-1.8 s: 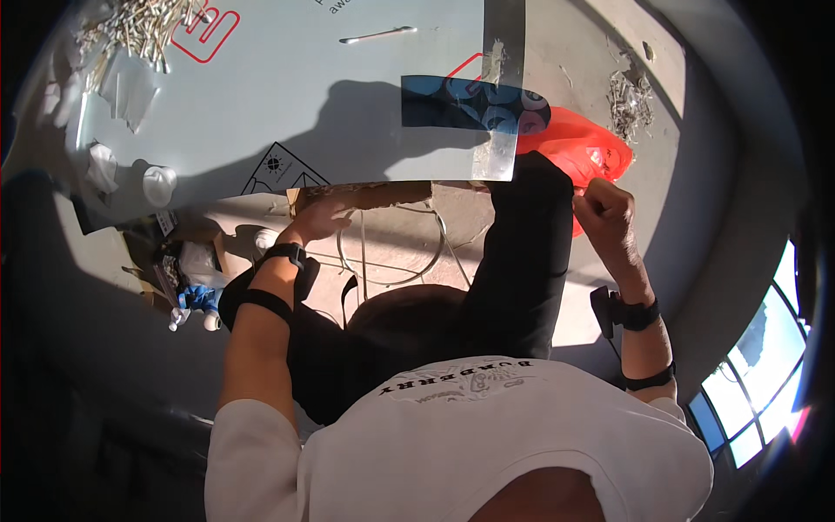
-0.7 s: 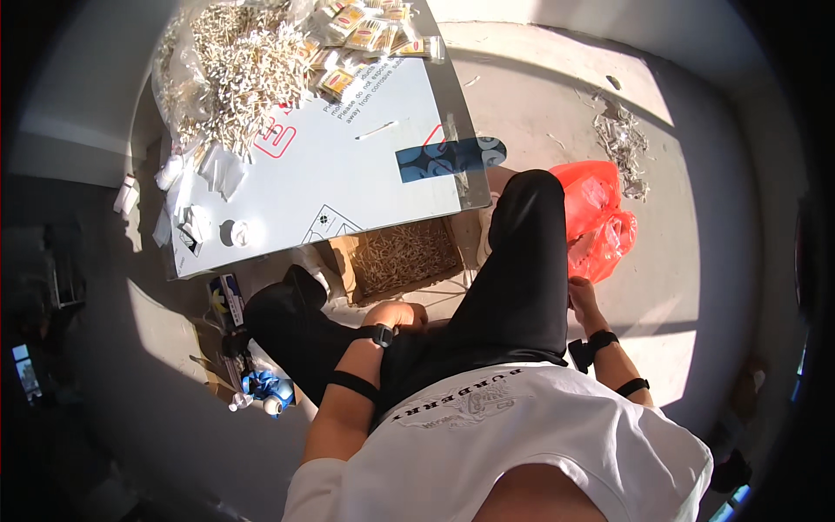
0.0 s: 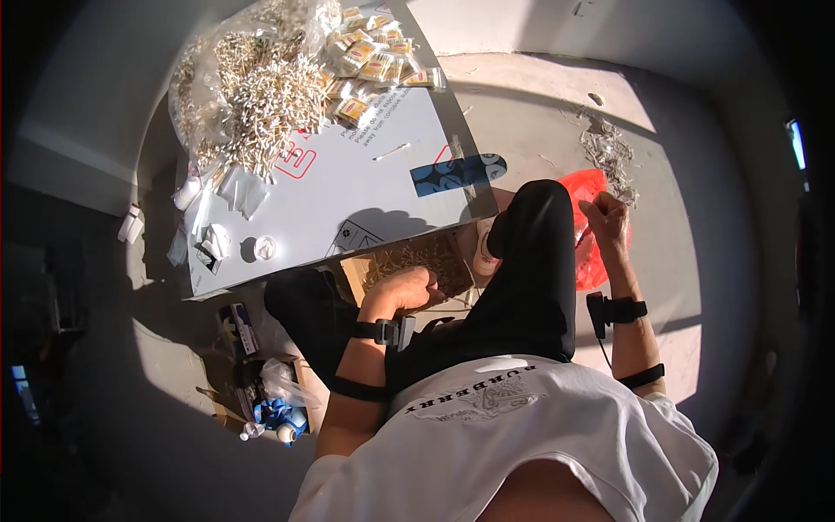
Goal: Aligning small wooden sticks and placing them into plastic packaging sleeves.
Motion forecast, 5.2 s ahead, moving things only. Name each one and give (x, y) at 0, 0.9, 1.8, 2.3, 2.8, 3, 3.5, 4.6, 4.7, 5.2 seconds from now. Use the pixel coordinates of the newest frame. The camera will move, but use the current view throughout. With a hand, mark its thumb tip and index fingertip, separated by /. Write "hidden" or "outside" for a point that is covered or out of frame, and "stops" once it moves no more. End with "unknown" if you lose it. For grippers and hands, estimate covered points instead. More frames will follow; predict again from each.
single wooden cotton swab: (391, 153) (387, 162) (376, 204) (369, 232) (359, 199) (347, 193) (341, 190) (373, 257) (369, 267) hidden
left hand: (435, 297)/(428, 293) (126, 255)/(133, 248) (398, 287)/(398, 289) (365, 237)/(365, 235) (352, 206)/(352, 201) (342, 204)/(339, 199) (332, 210)/(320, 191) (308, 202)/(305, 200) (311, 202)/(309, 201) (320, 205)/(309, 191)
right hand: (583, 204)/(594, 217) (399, 164)/(401, 153) (417, 281)/(414, 277) (379, 228)/(378, 226) (382, 196)/(379, 194) (373, 196)/(373, 187) (363, 180)/(360, 181) (378, 263)/(378, 257) (374, 243)/(382, 236) (307, 136)/(318, 119)

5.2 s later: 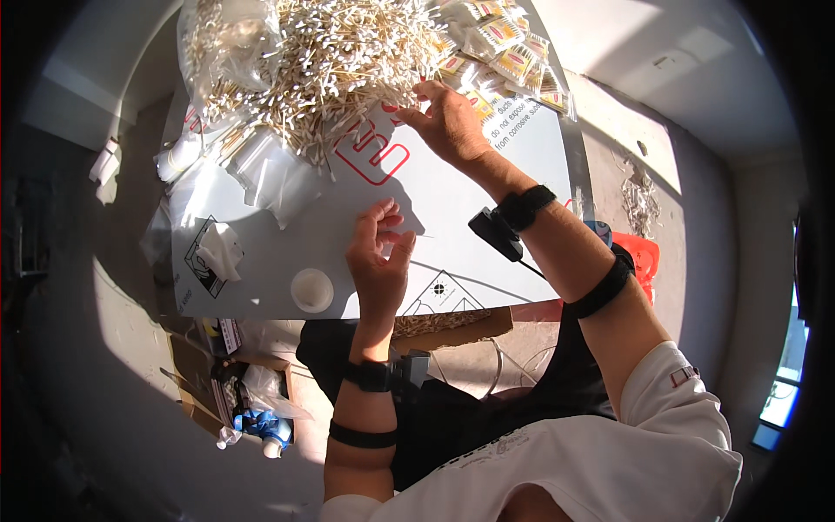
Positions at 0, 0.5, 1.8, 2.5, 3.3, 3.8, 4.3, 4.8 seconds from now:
crumpled white tissue: (219, 251) (219, 251) (219, 251) (208, 249) (316, 427) (367, 470) (571, 437) (554, 409)
small bunch of cotton swabs: hidden (409, 121) (432, 153) (438, 173) stops
left hand: (410, 229)/(396, 203) (313, 229)/(376, 184) (399, 215)/(397, 198) (223, 259)/(218, 240) (350, 431)/(328, 428) (413, 475)/(377, 476) (551, 483)/(539, 494) (531, 397)/(541, 370)
right hand: (399, 114)/(417, 93) (420, 142)/(433, 144) (450, 178)/(451, 134) (428, 213)/(426, 205) (388, 373)/(350, 336) (446, 435)/(410, 374) (585, 412)/(569, 358) (557, 433)/(567, 365)

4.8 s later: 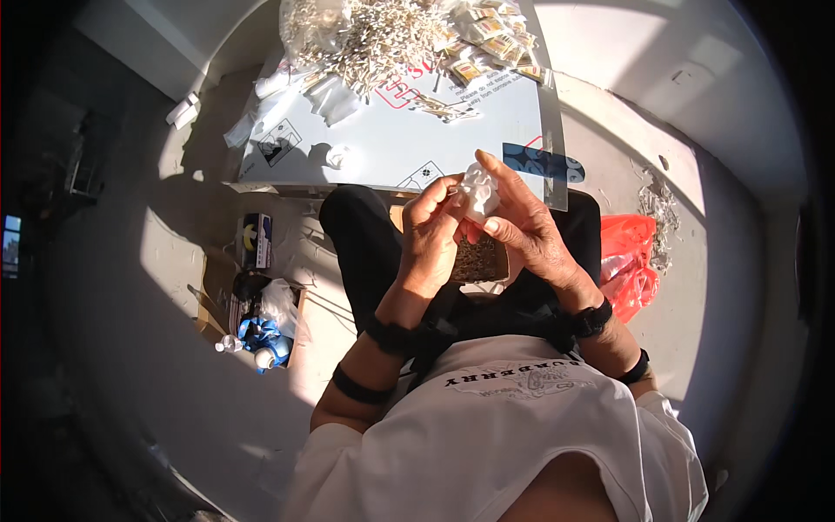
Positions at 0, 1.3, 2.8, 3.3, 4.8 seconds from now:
crumpled white tissue: (478, 192) hidden (577, 155) (580, 220) hidden
small bunch of cotton swabs: (441, 107) (441, 107) (441, 107) (441, 107) (461, 108)
left hand: (464, 192)/(475, 180) (443, 173)/(448, 166) (556, 165)/(564, 159) (555, 232)/(571, 228) (368, 124)/(373, 114)
right hand: (486, 226)/(484, 157) (550, 197)/(549, 204) (569, 178)/(566, 174) (570, 178)/(568, 175) (478, 132)/(477, 125)

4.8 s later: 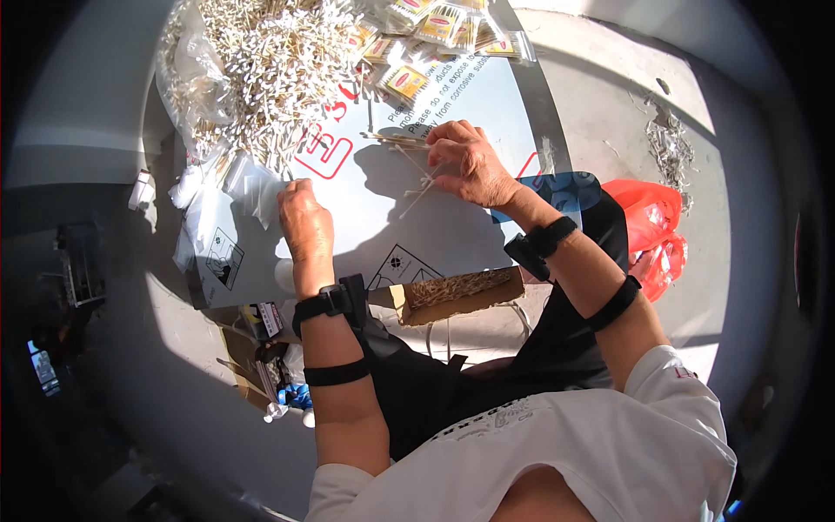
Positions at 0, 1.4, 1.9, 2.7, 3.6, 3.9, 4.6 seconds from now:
small bunch of cotton swabs: (410, 149) (421, 162) (424, 161) (411, 167) (431, 187) (416, 178) (414, 179)
single wooden cotton swab: hidden (428, 133) (500, 240) hidden hidden hidden hidden
left hand: (306, 200)/(308, 183) (434, 206)/(402, 158) (364, 196)/(362, 152) (360, 181)/(362, 173) (386, 178)/(379, 153) (385, 198)/(379, 177) (430, 198)/(394, 166)
right hand: (445, 168)/(440, 161) (435, 137)/(438, 134) (505, 244)/(508, 236) (416, 152)/(422, 143) (454, 202)/(461, 173) (447, 178)/(449, 145) (309, 90)/(349, 48)

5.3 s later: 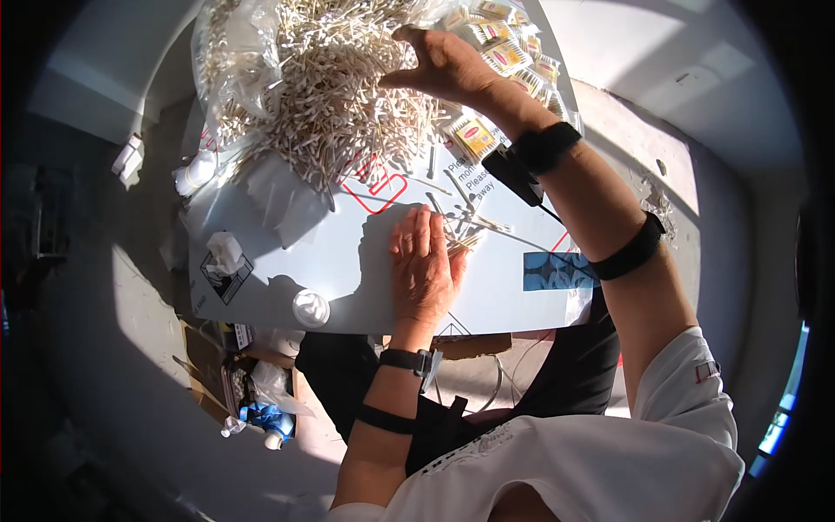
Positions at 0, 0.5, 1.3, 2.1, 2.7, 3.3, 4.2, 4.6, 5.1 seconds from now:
small bunch of cotton swabs: (463, 228) (455, 235) (463, 239) (463, 228) (463, 228) (464, 235) (456, 231) (449, 238) (468, 242)
left hand: (459, 253)/(435, 215) (464, 254)/(438, 215) (471, 251)/(444, 215) (377, 225)/(366, 208) (319, 201)/(311, 207) (435, 273)/(438, 258) (400, 168)/(424, 148) (365, 159)/(380, 138) (394, 208)/(402, 192)
right hand: (382, 84)/(393, 35) (345, 58)/(341, 38) (336, 130)/(348, 123) (483, 315)/(484, 307) (487, 304)/(487, 302) (477, 278)/(480, 241) (485, 261)/(489, 232) (463, 249)/(464, 232) (483, 251)/(491, 226)

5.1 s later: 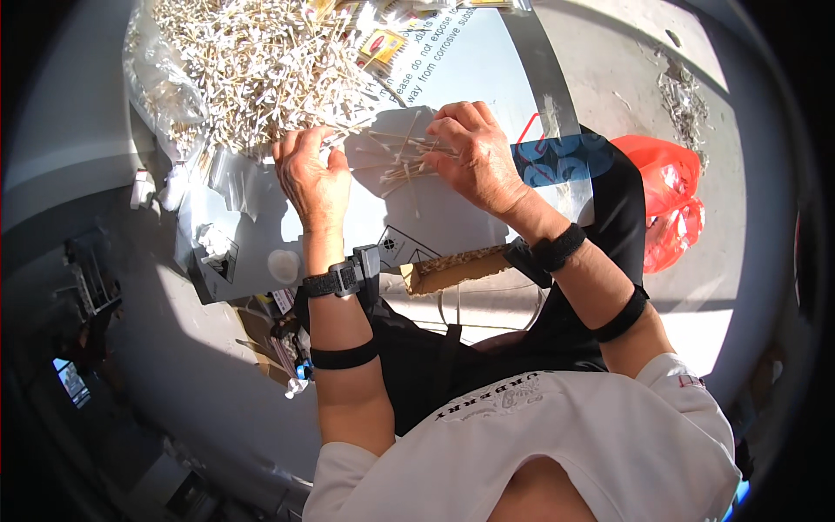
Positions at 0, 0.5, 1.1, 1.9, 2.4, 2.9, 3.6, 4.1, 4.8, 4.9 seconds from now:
few wooden cotton swabs: hidden hidden hidden hidden hidden hidden (279, 60) (312, 67) (317, 107) (314, 132)
left hand: (331, 150)/(327, 133) (323, 125)/(331, 98) (324, 103)/(327, 96) (300, 174)/(317, 175) (321, 147)/(335, 149) (324, 149)/(339, 147) (320, 152)/(341, 153) (304, 161)/(320, 158) (297, 162)/(312, 152) (294, 165)/(306, 148)
right hand: (438, 162)/(433, 134) (427, 212)/(410, 179) (424, 213)/(410, 182) (437, 40)/(452, 21) (426, 86)/(422, 75) (301, 94)/(302, 91) (295, 72)/(293, 46) (328, 72)/(334, 54) (330, 124)/(334, 114) (329, 145)/(338, 136)

